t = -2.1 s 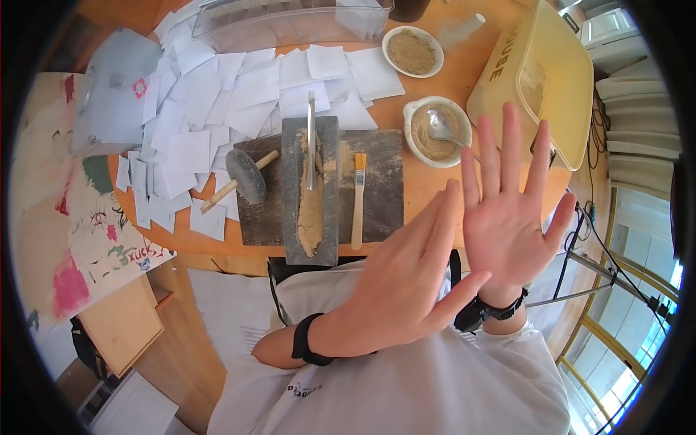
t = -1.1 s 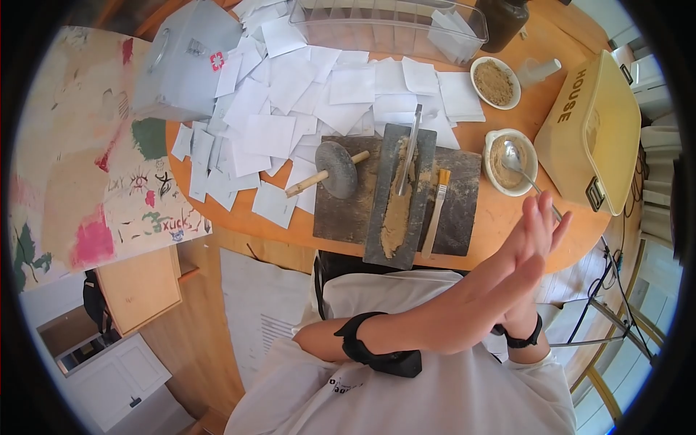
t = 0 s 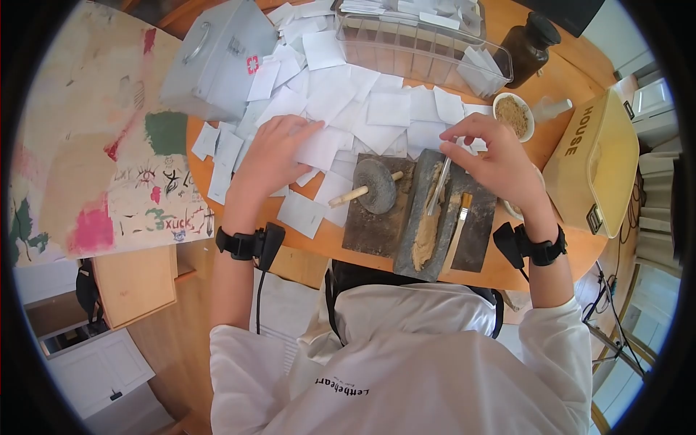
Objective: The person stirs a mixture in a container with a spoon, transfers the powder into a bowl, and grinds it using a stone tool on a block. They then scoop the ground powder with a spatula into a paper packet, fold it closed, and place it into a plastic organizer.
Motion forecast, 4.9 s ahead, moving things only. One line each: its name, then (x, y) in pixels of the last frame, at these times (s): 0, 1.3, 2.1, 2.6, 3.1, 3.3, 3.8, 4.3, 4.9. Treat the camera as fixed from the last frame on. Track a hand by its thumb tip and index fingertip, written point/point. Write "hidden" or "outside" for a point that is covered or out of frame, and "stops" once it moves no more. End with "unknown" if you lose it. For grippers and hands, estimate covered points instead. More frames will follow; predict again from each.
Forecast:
white paper packet: (316, 147) (344, 138) (416, 211) (418, 244) (381, 270) (383, 267) (405, 254) (342, 228) (339, 226)
left hand: (302, 164)/(321, 123) (316, 132)/(313, 123) (405, 249)/(432, 262) (424, 307)/(398, 187) (411, 303)/(404, 223) (401, 282)/(391, 211) (399, 271)/(410, 218) (360, 247)/(327, 188) (355, 242)/(325, 190)
right hand: (446, 148)/(449, 138) (444, 164)/(445, 124) (433, 271)/(420, 184) (433, 289)/(419, 206) (406, 300)/(397, 216) (431, 294)/(424, 241) (405, 288)/(424, 273) (459, 160)/(468, 140) (457, 159)/(457, 154)

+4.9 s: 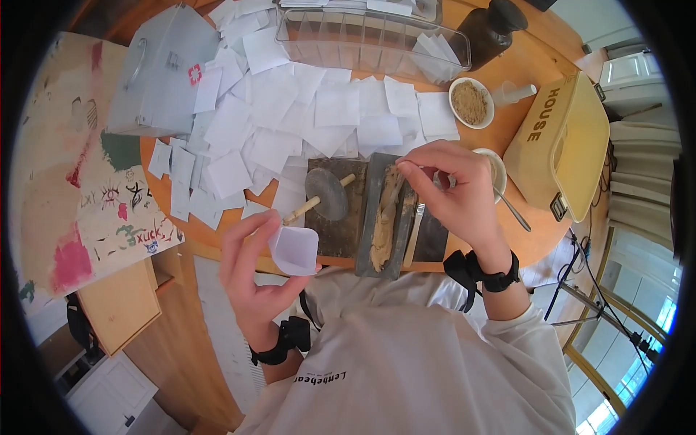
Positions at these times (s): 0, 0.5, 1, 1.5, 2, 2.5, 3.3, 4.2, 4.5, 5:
white paper packet: (294, 250) (292, 262) (301, 258) (336, 247) (381, 252) (357, 257) (305, 259) (357, 250) (363, 251) (300, 246)
thin metal spatula: (391, 196) (405, 170) (394, 215) (410, 196) (413, 212) (444, 261) (397, 214) (414, 207) (407, 263) (411, 235)
left hand: (313, 260)/(275, 219) (315, 274)/(271, 235) (323, 272)/(281, 229) (350, 267)/(326, 223) (393, 271)/(372, 224) (376, 272)/(339, 227) (344, 271)/(288, 228) (364, 267)/(347, 223) (373, 271)/(349, 222) (324, 261)/(278, 225)
right hand: (408, 169)/(408, 162) (422, 157)/(420, 146) (410, 181)/(407, 174) (431, 154)/(429, 151) (429, 188)/(426, 174) (493, 266)/(508, 263) (414, 186)/(412, 177) (448, 157)/(444, 149) (426, 244)/(429, 245) (442, 202)/(443, 197)

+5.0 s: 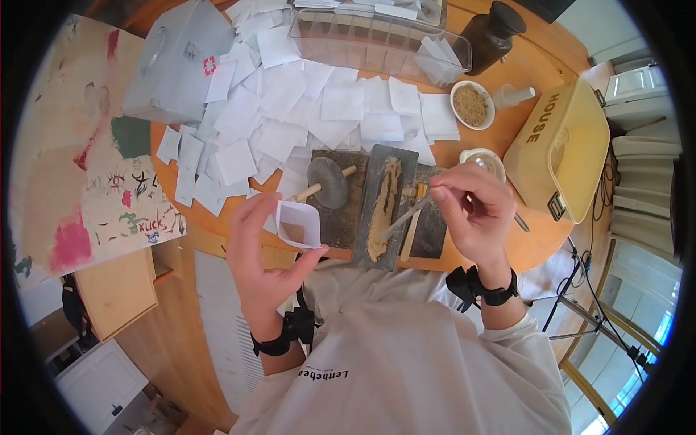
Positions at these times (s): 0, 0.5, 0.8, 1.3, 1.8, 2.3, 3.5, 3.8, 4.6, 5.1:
white paper packet: (298, 224) (292, 228) (288, 228) (295, 227) (298, 227) (305, 230) (246, 213) (252, 220) (325, 227) (356, 226)
thin metal spatula: (406, 216) (391, 204) (400, 177) (389, 181) (399, 158) (394, 208) (439, 178) (419, 156) (409, 192) (393, 227)
left hand: (320, 243)/(278, 199) (312, 247)/(270, 204) (307, 245)/(268, 204) (313, 243)/(278, 203) (318, 247)/(277, 201) (323, 248)/(291, 205) (271, 239)/(230, 178) (289, 242)/(230, 186) (343, 247)/(309, 197) (368, 245)/(343, 191)
right hand: (437, 188)/(437, 181) (409, 177)/(406, 171) (430, 154)/(429, 148) (405, 164)/(401, 157) (420, 133)/(417, 126) (414, 171)/(412, 165) (478, 169)/(484, 161) (442, 145)/(443, 138) (435, 148)/(431, 144) (412, 222)/(420, 215)

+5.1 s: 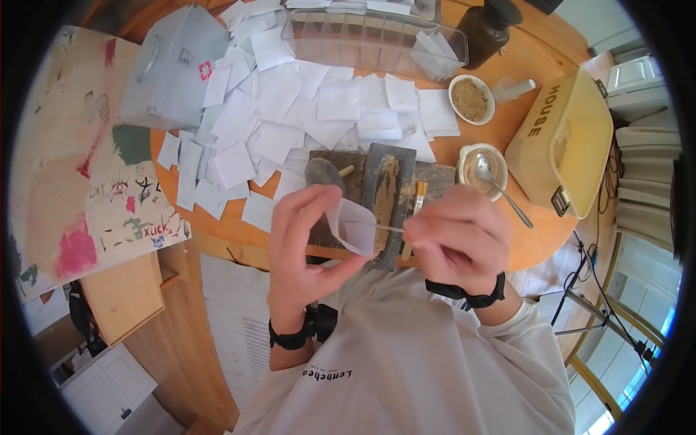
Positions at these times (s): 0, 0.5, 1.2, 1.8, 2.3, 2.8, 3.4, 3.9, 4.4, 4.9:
white paper packet: (352, 227) (238, 219) (302, 221) (352, 206) (299, 201) (370, 170) (404, 179) (431, 32) (426, 49) (427, 53)
thin metal spatula: (386, 228) (419, 166) (404, 190) (413, 221) (395, 189) hidden hidden (384, 181) stops
left hand: (365, 246)/(337, 193) (277, 234)/(219, 187) (323, 238)/(279, 190) (366, 229)/(336, 175) (285, 237)/(284, 155) (348, 173)/(365, 136) (384, 172)/(387, 132) (284, 205)/(276, 169) (263, 212)/(260, 187) (243, 177)/(238, 155)
right hand: (407, 223)/(412, 217) (444, 154)/(444, 146) (427, 150)/(425, 147) (444, 221)/(449, 222) (416, 160)/(418, 150) (407, 166)/(396, 113) (422, 138)/(412, 119) (449, 19)/(449, 16) (444, 46)/(437, 37) (470, 178)/(469, 152)

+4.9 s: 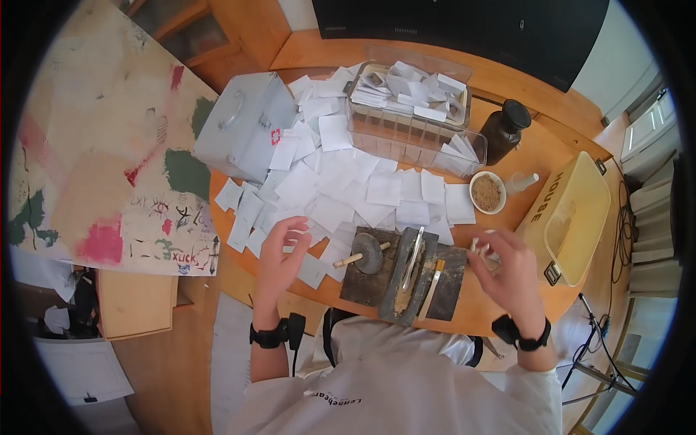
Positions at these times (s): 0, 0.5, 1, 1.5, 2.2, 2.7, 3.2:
white paper packet: (335, 172) (340, 173) (335, 175) (442, 294) (447, 273) (454, 284) (413, 261)
left hand: (307, 236)/(305, 219) (347, 194)/(336, 159) (344, 197)/(330, 151) (428, 316)/(450, 273) (433, 293)/(461, 261) (439, 302)/(464, 267) (406, 286)/(409, 241)
right hand: (474, 255)/(475, 237) (474, 315)/(477, 300) (471, 303)/(471, 289) (462, 314)/(463, 297) (463, 294)/(465, 277) (463, 296)/(465, 290) (462, 265)/(461, 259)

